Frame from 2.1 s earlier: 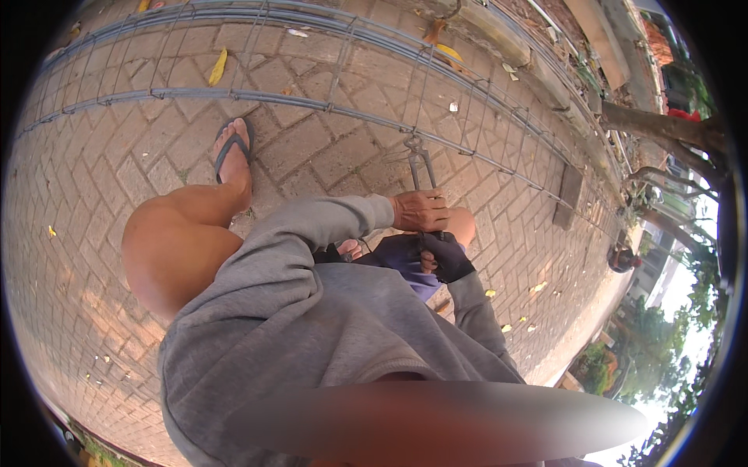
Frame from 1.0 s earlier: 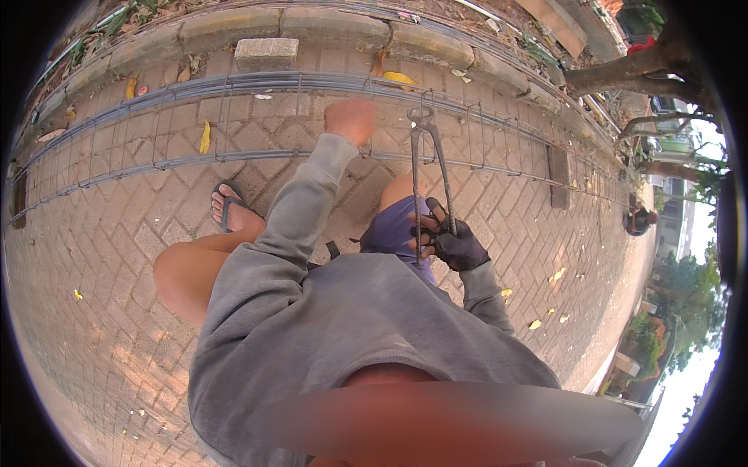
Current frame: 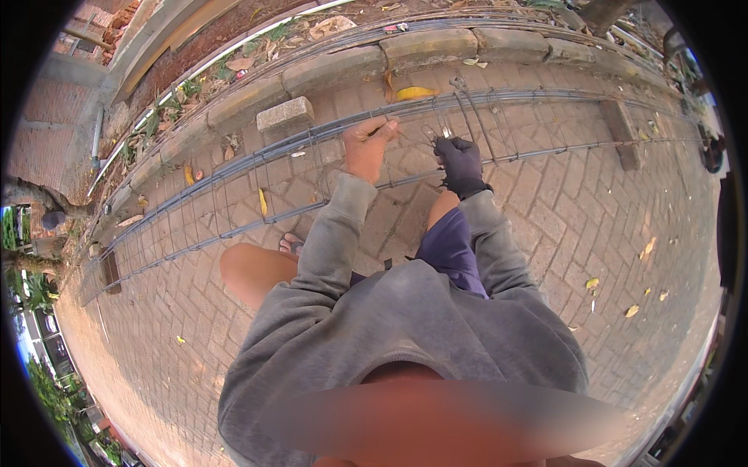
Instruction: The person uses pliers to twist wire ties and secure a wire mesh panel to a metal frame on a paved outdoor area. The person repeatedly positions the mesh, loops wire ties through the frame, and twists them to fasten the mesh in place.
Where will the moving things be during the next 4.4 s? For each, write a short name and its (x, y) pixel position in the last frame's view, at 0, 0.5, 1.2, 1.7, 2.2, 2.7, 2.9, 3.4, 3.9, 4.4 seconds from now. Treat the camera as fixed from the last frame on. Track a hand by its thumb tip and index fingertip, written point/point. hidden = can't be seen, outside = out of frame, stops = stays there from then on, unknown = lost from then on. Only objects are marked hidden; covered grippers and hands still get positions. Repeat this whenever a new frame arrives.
thin wire tie: (414, 134) (395, 170) (388, 127) (372, 118) (376, 117) (380, 124) (380, 123) (379, 125) (379, 111) (377, 108)
left hand: (401, 127)/(403, 125) (375, 147)/(377, 151) (348, 125)/(343, 127) (362, 111)/(361, 113) (379, 111)/(377, 106) (386, 117)/(380, 121) (385, 117)/(375, 115) (378, 131)/(377, 132) (369, 113)/(369, 110) (379, 115)/(364, 101)
right hand: (434, 140)/(433, 145) (405, 177)/(415, 163) (426, 136)/(428, 138) (384, 126)/(377, 128) (379, 123)/(377, 127) (379, 121)/(378, 124) (381, 122)/(380, 124) (382, 122)/(384, 123) (384, 109)/(394, 107) (372, 103)/(375, 100)

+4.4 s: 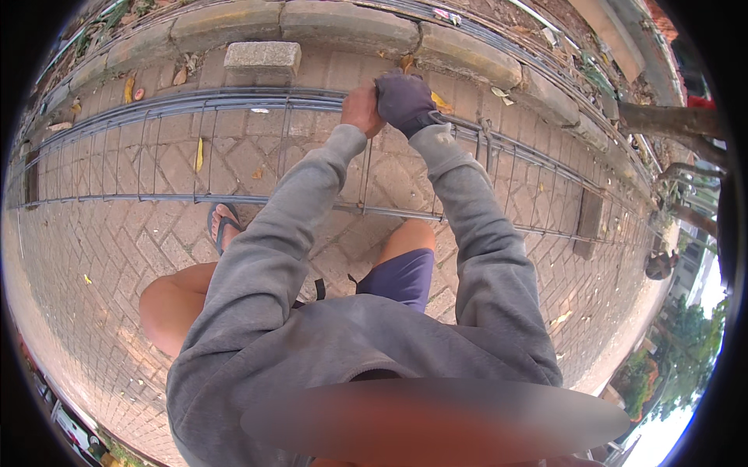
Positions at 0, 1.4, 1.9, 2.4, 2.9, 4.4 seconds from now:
long steel pliers: (485, 161) (483, 121) (424, 100) (416, 100) (421, 103) (435, 120)
left hand: (379, 108)/(370, 83) (354, 104)/(362, 94) (367, 105)/(378, 102) (369, 104)/(378, 101) (369, 105)/(378, 102) (366, 114)/(385, 110)
right hand: (381, 95)/(385, 91) (510, 165)/(511, 165) (484, 106)/(465, 74) (484, 82)/(459, 64) (486, 90)/(466, 80) (481, 137)/(505, 143)

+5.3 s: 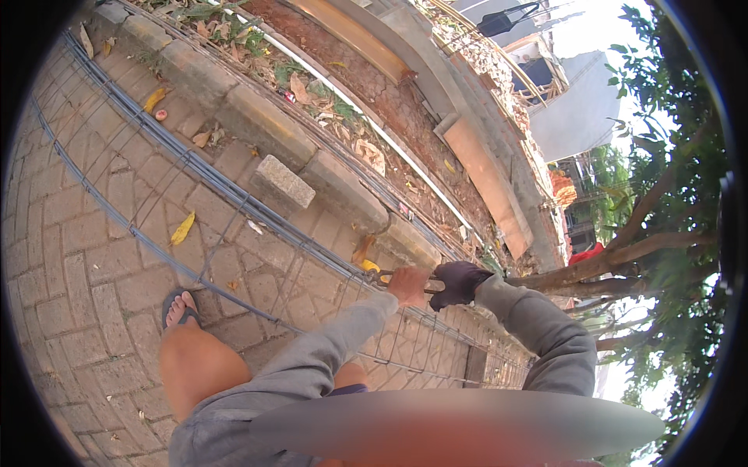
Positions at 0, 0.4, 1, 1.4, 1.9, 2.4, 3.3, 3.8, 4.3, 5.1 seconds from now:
long steel pliers: (411, 283) (426, 301) (423, 298) (418, 291) (404, 295) (419, 290) (406, 298) (405, 290) (409, 282) (407, 301)
left hand: (425, 297)/(422, 277) (421, 309)/(421, 301) (421, 299)/(424, 290) (417, 296)/(419, 290) (432, 301)/(434, 288) (430, 306)/(434, 290) (422, 309)/(426, 299) (424, 310)/(431, 282) (427, 326)/(430, 299) (374, 307)/(374, 306)
right hand: (437, 300)/(448, 293) (430, 308)/(443, 308) (429, 306)/(442, 305) (437, 304)/(447, 295) (432, 317)/(435, 316) (440, 300)/(445, 297) (425, 323)/(439, 320) (438, 313)/(450, 315) (443, 294)/(447, 278) (428, 319)/(435, 326)

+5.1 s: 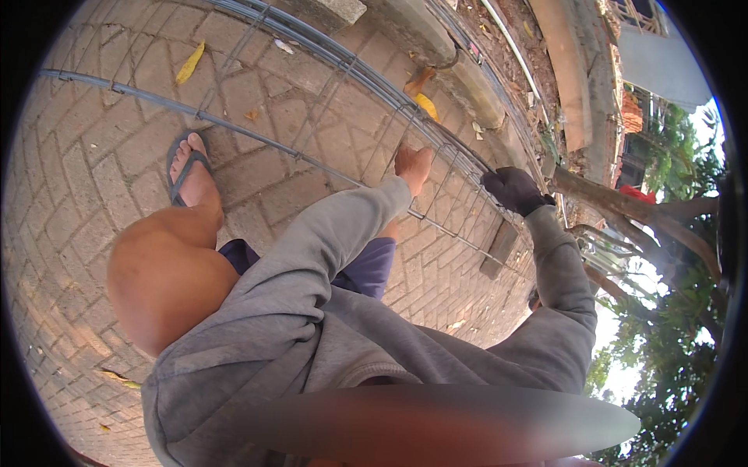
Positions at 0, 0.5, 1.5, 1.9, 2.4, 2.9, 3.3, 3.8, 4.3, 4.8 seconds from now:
long steel pliers: (464, 155) (467, 197) (328, 106) (315, 105) (315, 105) (315, 105) (315, 105) (315, 105) (325, 92) (160, 74)
thin wire tie: hidden hidden hidden (202, 239) (198, 167) (181, 171) (151, 172) (127, 166) (118, 80) (149, 83)
left hand: (422, 151)/(421, 150) (441, 155)/(440, 154) unknown
right hand: (484, 184)/(487, 194) (470, 234)/(470, 212) (295, 135)/(318, 118) (253, 170)/(270, 147) (225, 171)/(222, 180) (180, 196)/(189, 186) (182, 185)/(173, 181) (130, 176)/(124, 181) (302, 121)/(338, 121) (182, 89)/(179, 87)

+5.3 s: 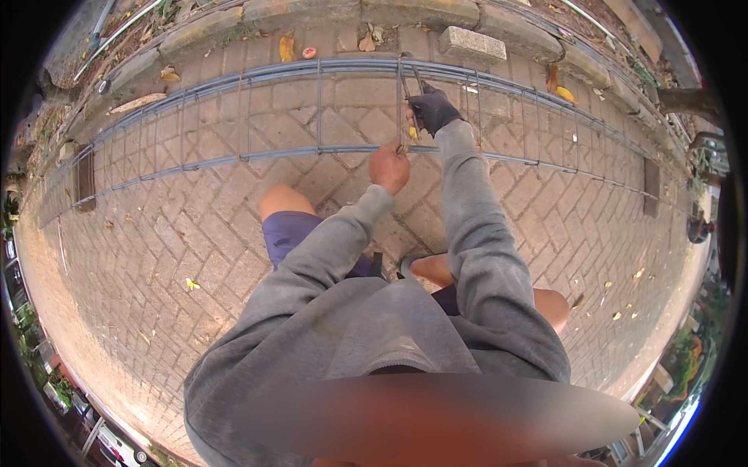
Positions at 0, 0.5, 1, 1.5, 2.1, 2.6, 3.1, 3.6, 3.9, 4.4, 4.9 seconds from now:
long steel pliers: (413, 90) (408, 82) (413, 86) (437, 117) (397, 198) (440, 199) (501, 105) (499, 123) stops
thin wire tie: (401, 149) (392, 143) (395, 143) (395, 136) hidden hidden (375, 193) (408, 166) (405, 169) (401, 170) (385, 148)
left hand: (406, 149)/(401, 145) (401, 144)/(396, 138) (405, 145)/(400, 136) (404, 141)/(395, 140) (395, 118)/(383, 108) (402, 122)/(388, 120) (370, 179)/(381, 178) (396, 146)/(404, 143) (388, 148)/(390, 148) (395, 155)/(395, 160) (383, 146)/(376, 139)
right hand: (414, 96)/(410, 99) (399, 89)/(396, 90) (405, 103)/(405, 106) (433, 129)/(433, 123) (404, 232)/(408, 204) (435, 235)/(450, 209) (488, 123)/(507, 115) (421, 182)/(417, 176) (421, 190)/(414, 189) (412, 185)/(414, 174) (439, 187)/(438, 184)

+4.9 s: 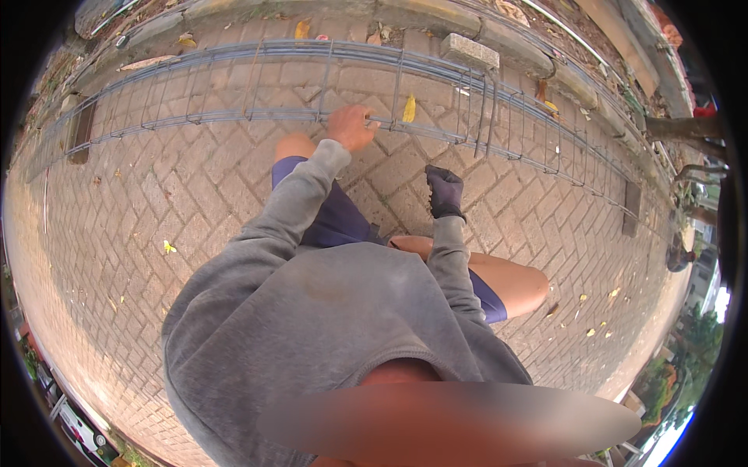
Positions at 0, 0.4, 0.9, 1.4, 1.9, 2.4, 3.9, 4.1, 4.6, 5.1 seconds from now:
left hand: (378, 123)/(372, 117) (379, 126)/(375, 125) (381, 117)/(376, 115) (383, 139)/(390, 132) (399, 128)/(393, 119) (396, 130)/(389, 123) (387, 121)/(370, 120) (393, 122)/(374, 126) (383, 124)/(382, 121) (397, 125)/(387, 121)
right hand: (425, 169)/(424, 168) (423, 160)/(421, 158) (399, 136)/(398, 136) (395, 140)/(392, 142) (388, 140)/(385, 142) (381, 140)/(378, 140) (385, 143)/(382, 143) (386, 143)/(384, 145) (379, 136)/(391, 138) (385, 133)/(392, 138)

